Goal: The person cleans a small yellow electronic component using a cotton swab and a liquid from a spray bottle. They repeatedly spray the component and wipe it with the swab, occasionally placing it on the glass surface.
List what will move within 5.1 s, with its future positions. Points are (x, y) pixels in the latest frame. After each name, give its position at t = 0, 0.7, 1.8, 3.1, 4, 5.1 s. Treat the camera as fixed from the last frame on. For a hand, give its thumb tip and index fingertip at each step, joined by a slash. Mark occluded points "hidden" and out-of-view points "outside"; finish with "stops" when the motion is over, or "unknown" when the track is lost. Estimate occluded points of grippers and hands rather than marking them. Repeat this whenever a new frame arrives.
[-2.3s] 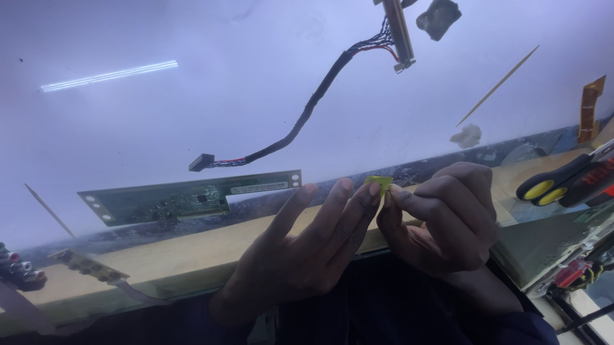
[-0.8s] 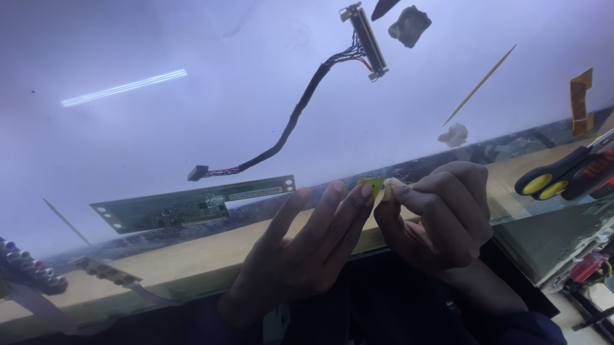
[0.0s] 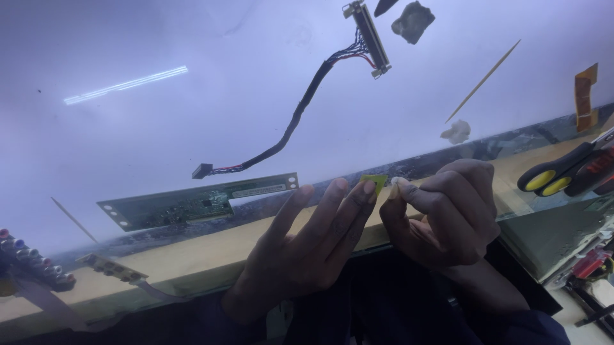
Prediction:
small white cotton swab: (396, 181) (393, 180) (384, 182) (390, 189) (405, 183) (390, 192)
right hand: (397, 175)/(400, 195) (393, 178)/(398, 194) (389, 176)/(395, 191) (393, 184)/(399, 200) (408, 179)/(411, 198) (391, 191)/(394, 204)

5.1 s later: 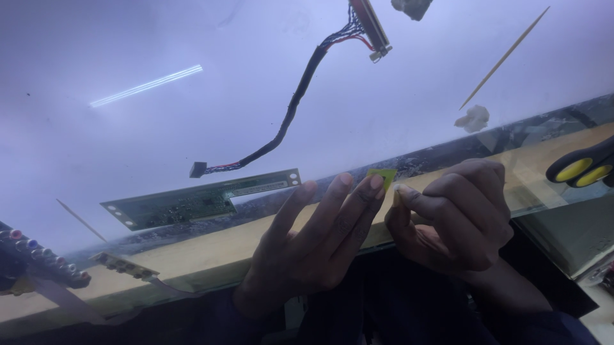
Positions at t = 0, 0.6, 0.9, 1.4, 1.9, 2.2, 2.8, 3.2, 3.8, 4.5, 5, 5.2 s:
small yellow film component with dark chip: (384, 177) (382, 181) (380, 182) (383, 185) (383, 239) (381, 238) (379, 229) (361, 207) (354, 194) stops
small white cotton swab: (398, 188) (386, 207) (382, 206) (435, 217) hidden hidden hidden (395, 224) (366, 213) (376, 213) (380, 210) (382, 206)
left hand: (358, 212)/(381, 187) (361, 218)/(381, 188) (359, 216)/(377, 186) (355, 216)/(380, 189) (323, 265)/(384, 246) (318, 262)/(379, 247) (333, 264)/(381, 232) (337, 242)/(353, 222) (338, 237)/(349, 206) (333, 240)/(352, 201) stops
right hand: (400, 187)/(403, 200) (392, 197)/(391, 211) (391, 202)/(389, 214) (448, 215)/(457, 223) unknown

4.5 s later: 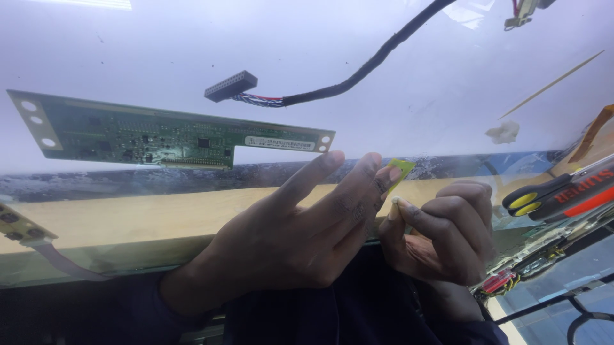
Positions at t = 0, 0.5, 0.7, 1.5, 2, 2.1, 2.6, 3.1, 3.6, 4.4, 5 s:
small yellow film component with dark chip: (400, 170) (403, 171) (402, 169) (408, 170) (411, 168) (411, 166) (419, 169) (418, 166) (412, 163) (390, 166) (377, 166)
small white cotton swab: (395, 199) (400, 197) (401, 194) (396, 195) (397, 195) (404, 195) (410, 194) (413, 190) (410, 193) (386, 195) (384, 195)
left hand: (369, 216)/(386, 180) (370, 216)/(387, 180) (370, 215)/(392, 178) (376, 214)/(394, 180) (379, 214)/(397, 179) (379, 212)/(401, 176) (391, 209)/(403, 179) (391, 198)/(403, 179) (391, 196)/(400, 178) (363, 212)/(379, 175) (338, 213)/(356, 181)
right hand: (393, 195)/(398, 207) (401, 195)/(402, 208) (402, 194)/(405, 206) (405, 190)/(403, 205) (401, 195)/(401, 205) (402, 196)/(404, 207) (413, 194)/(411, 208) (419, 187)/(416, 203) (409, 190)/(415, 198) (386, 196)/(393, 196) (383, 191)/(391, 201)

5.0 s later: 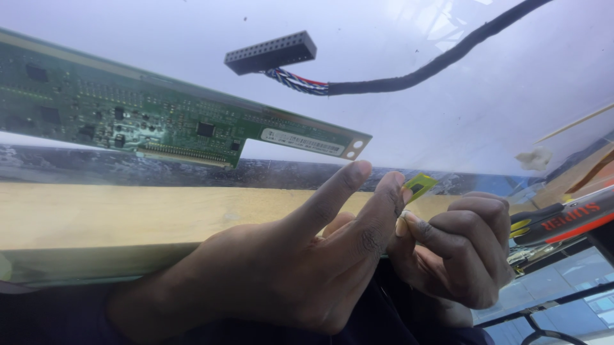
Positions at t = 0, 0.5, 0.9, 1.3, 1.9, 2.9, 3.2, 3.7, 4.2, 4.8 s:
small yellow film component with dark chip: (417, 186) (416, 186) (419, 184) (424, 186) (429, 186) (436, 188) (435, 187) (436, 188) (440, 188) (447, 193)
small white cotton swab: (404, 215) (402, 213) (405, 211) (407, 209) (412, 206) (413, 209) (408, 213) (411, 208) (418, 204) (433, 200)
left hand: (369, 238)/(384, 199) (362, 215)/(394, 195) (375, 237)/(395, 195) (384, 239)/(402, 193) (389, 245)/(408, 192) (399, 243)/(416, 194) (403, 241)/(413, 195) (399, 246)/(419, 196) (401, 240)/(422, 195) (403, 241)/(424, 196)
right hand: (405, 211)/(409, 222) (395, 212)/(405, 221) (408, 214)/(415, 222) (407, 212)/(416, 218) (417, 210)/(421, 215) (417, 210)/(421, 217) (411, 212)/(416, 224) (417, 213)/(421, 220) (424, 209)/(430, 214) (441, 202)/(442, 216)

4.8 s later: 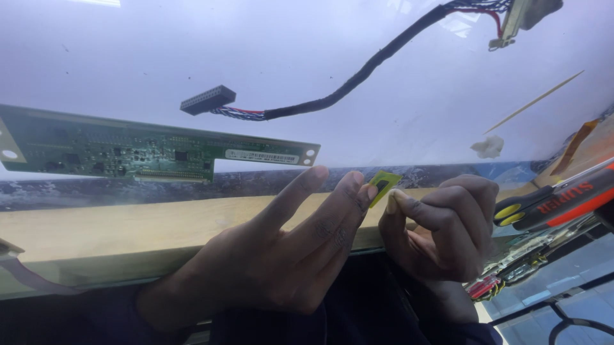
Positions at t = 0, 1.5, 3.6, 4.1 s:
small yellow film component with dark chip: (382, 186) (389, 189) (402, 236) (387, 202)
small white cotton swab: (392, 193) (413, 182) hidden (387, 220)
left hand: (343, 229)/(368, 190) (347, 238)/(370, 197) (346, 272)/(377, 254) (353, 249)/(367, 208)
right hand: (398, 194)/(403, 206) (417, 185)/(418, 193) unknown

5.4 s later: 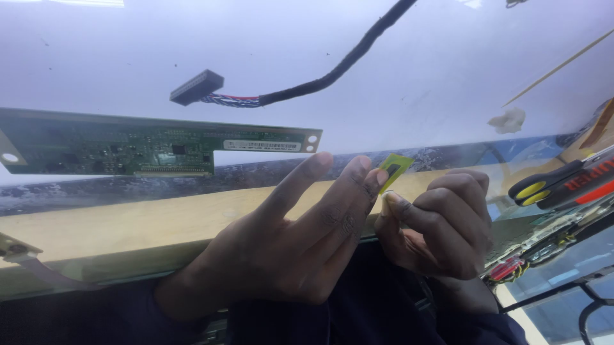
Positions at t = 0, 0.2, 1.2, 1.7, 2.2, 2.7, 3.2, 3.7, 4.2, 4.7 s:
small yellow film component with dark chip: (393, 170) (399, 171) (409, 169) (411, 168) (440, 208) (434, 234) (445, 261) (399, 214) (384, 206) (385, 206)
small white cotton swab: (388, 195) (383, 197) (399, 190) (404, 185) (457, 211) (490, 256) (512, 259) (411, 216) (406, 205) (400, 199)
left hand: (361, 220)/(379, 179) (370, 213)/(386, 181) (388, 191)/(402, 180) (391, 191)/(403, 182) (397, 237)/(413, 228) (433, 238)/(414, 244) (432, 266)/(433, 291) (364, 240)/(386, 239) (352, 261)/(365, 218) (351, 266)/(368, 211)
right hand: (386, 196)/(389, 204) (391, 195)/(391, 204) (412, 193)/(404, 200) (420, 184)/(413, 195) (463, 202)/(464, 226) (491, 256)/(491, 266) (527, 273)/(505, 251) (408, 221)/(417, 220) (408, 198)/(410, 217) (411, 193)/(412, 209)

